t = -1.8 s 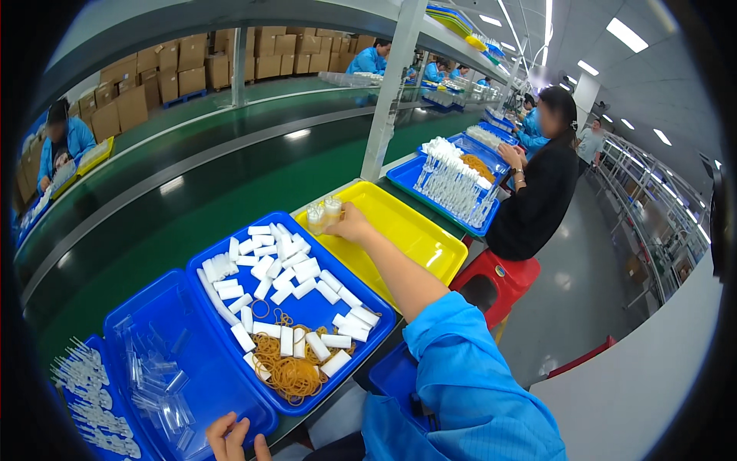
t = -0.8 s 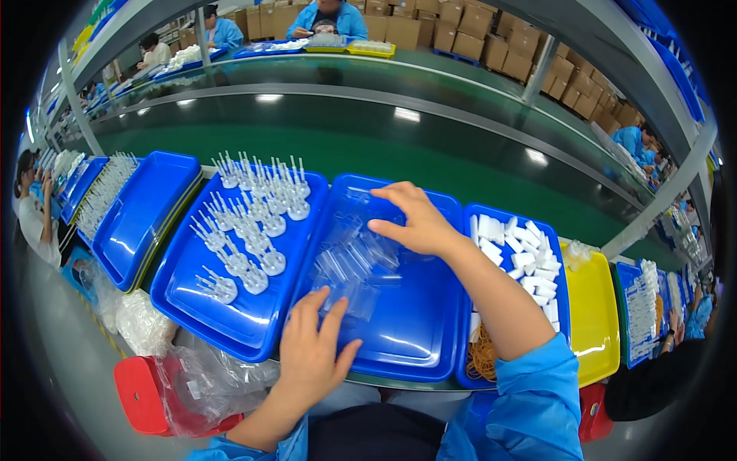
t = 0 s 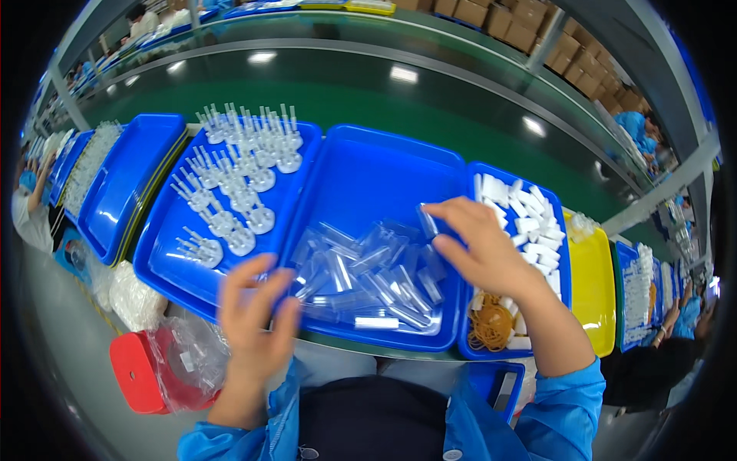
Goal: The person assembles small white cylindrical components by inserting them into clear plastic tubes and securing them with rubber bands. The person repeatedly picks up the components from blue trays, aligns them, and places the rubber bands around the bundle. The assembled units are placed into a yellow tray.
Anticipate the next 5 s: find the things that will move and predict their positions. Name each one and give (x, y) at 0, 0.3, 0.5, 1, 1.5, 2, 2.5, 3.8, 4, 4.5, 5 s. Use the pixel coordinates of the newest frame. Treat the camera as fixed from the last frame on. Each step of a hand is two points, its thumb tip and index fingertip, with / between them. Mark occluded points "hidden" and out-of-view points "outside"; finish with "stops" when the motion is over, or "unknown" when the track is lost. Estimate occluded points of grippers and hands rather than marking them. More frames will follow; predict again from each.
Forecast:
round plastic base with prongs: (204, 250) (204, 250) (213, 252) (211, 263) (414, 324) (414, 334) (425, 344) (420, 332) stops
white plastic sleeve: hidden (497, 235) (494, 238) (535, 241) (496, 304) (473, 333) (445, 346) (431, 340) (429, 342) stops
white plastic sleeve: hidden hidden hidden hidden hidden hidden hidden (491, 309) (476, 319) (468, 333) (463, 335)
left hand: (293, 302)/(284, 273) (206, 276)/(175, 244) (218, 274)/(199, 248) (213, 283)/(195, 253) (398, 344)/(403, 305) (397, 353)/(401, 319) (413, 364)/(423, 329) (405, 355)/(408, 320) (397, 357)/(405, 323) (402, 357)/(410, 320) (405, 357)/(416, 320)
right hand: (439, 241)/(432, 212) (499, 238)/(499, 222) (489, 244)/(489, 227) (537, 236)/(535, 217) (506, 319)/(508, 308) (482, 347)/(487, 331) (457, 357)/(461, 344) (500, 310)/(501, 302) (490, 322)/(491, 316) (487, 334)/(484, 324) (483, 336)/(479, 324)

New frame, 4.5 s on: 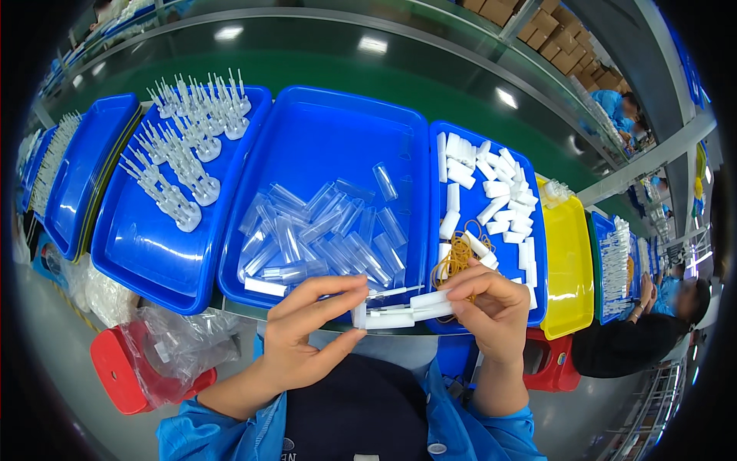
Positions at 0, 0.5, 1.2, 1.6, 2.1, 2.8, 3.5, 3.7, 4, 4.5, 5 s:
round plastic base with prongs: (375, 310) (378, 311) (384, 309) (380, 307) (378, 310) (382, 316) (370, 308) (382, 308) (371, 296) (351, 287) (359, 291)
white plastic sleeve: (433, 305) (427, 307) (399, 318) (392, 317) (394, 319) (396, 329) hidden hidden hidden hidden hidden
white plastic sleeve: hidden hidden (484, 264) (481, 263) (495, 271) (417, 312) (382, 310) hidden hidden hidden hidden
white plastic sleeve: hidden hidden hidden hidden hidden hidden (524, 255) (515, 246) (502, 241) (443, 280) (423, 292)
left hand: (360, 334)/(365, 292) (364, 334)/(371, 291) (372, 333)/(377, 297) (358, 328)/(360, 298) (363, 332)/(364, 285) (365, 337)/(373, 289) (354, 331)/(358, 285) (364, 323)/(370, 289) (358, 319)/(358, 274) (342, 316)/(335, 267) (348, 318)/(342, 270)
right hand: (454, 306)/(449, 295) (449, 308)/(444, 295) (412, 332)/(413, 318) (491, 270)/(486, 256) (495, 283)/(505, 273) (427, 324)/(439, 311) (507, 245)/(507, 238) (521, 256)/(522, 247) (510, 252)/(513, 247) (458, 281)/(468, 277) (436, 297)/(442, 283)

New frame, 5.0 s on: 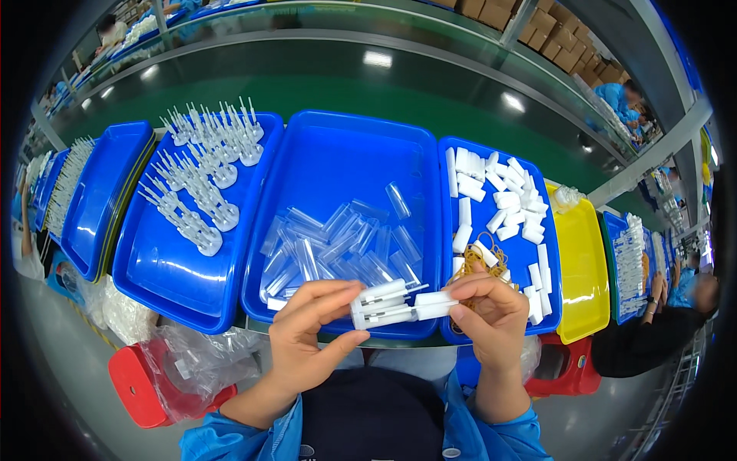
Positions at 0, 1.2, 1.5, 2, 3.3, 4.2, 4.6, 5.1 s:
round plastic base with prongs: (375, 307) (390, 312) (380, 308) (368, 304) (380, 313) (373, 312) (378, 316) (379, 313)
white plastic sleeve: hidden (508, 232) (519, 229) (500, 253) (433, 315) (423, 319) (428, 321) (431, 312)
left hand: (366, 333)/(359, 288) (371, 331)/(374, 297) (368, 329)/(361, 289) (357, 331)/(350, 286) (366, 339)/(364, 293) (358, 337)/(359, 292) (361, 338)/(362, 292) (365, 334)/(367, 289)
right hand: (450, 309)/(454, 296) (495, 237)/(500, 233) (510, 237)/(519, 227) (506, 246)/(505, 248) (442, 325)/(445, 306) (435, 329)/(438, 315) (440, 332)/(441, 319) (443, 319)/(445, 306)

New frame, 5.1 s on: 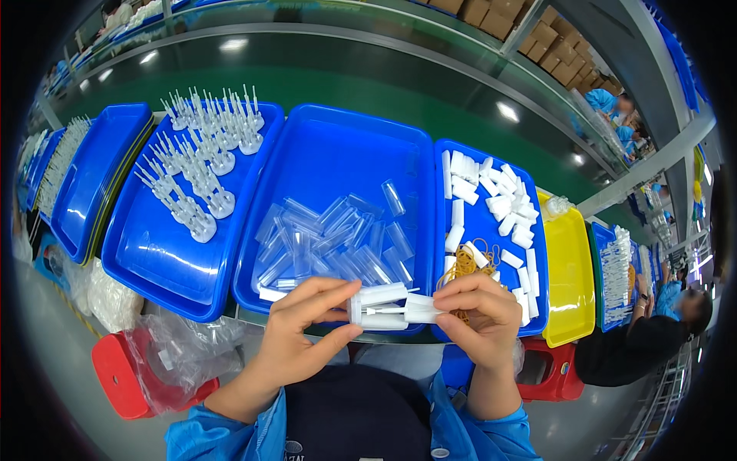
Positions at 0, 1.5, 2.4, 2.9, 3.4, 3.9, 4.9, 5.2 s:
round plastic base with prongs: (373, 308) (338, 290) (349, 301) (350, 302) (351, 302) (354, 302) (380, 291) (384, 289)
white plastic sleeve: (424, 309) (345, 295) hidden hidden hidden hidden hidden hidden
clear plastic tube: hidden hidden (449, 278) (450, 304) (432, 305) (417, 313) (423, 279) (407, 277)
left hand: (358, 328)/(362, 283) (320, 311)/(328, 272) (347, 326)/(350, 293) (348, 328)/(351, 294) (351, 330)/(350, 294) (352, 325)/(355, 295) (370, 319)/(364, 272) (370, 313)/(364, 273)
right hand: (435, 317)/(438, 303) (413, 267)/(421, 246) (445, 290)/(460, 272) (462, 309)/(466, 294) (446, 307)/(450, 289) (428, 317)/(433, 301) (417, 298)/(448, 260) (368, 315)/(430, 260)

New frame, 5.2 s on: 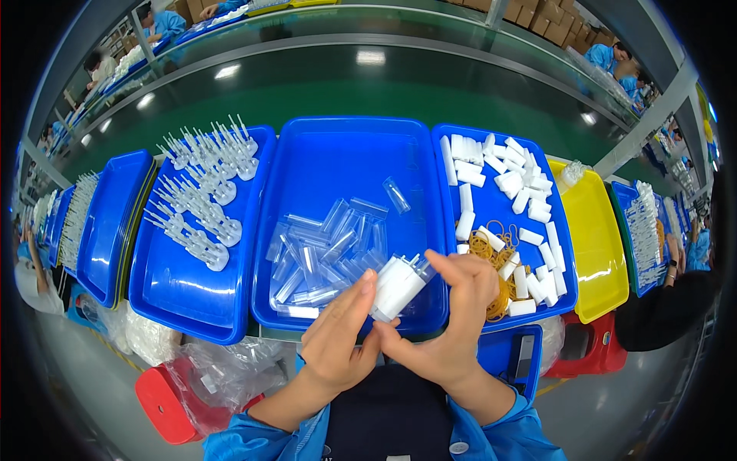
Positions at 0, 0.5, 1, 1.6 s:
round plastic base with prongs: (394, 290) (335, 266) (349, 291) (373, 312)
clear plastic tube: hidden (388, 301) (452, 271) (457, 284)
left hand: (386, 315)/(369, 278) (340, 296)/(317, 254) (331, 315)/(330, 284) (374, 339)/(367, 301)
right hand: (382, 318)/(434, 255) (402, 312)/(408, 299) (454, 287)/(455, 267) (466, 298)/(467, 262)

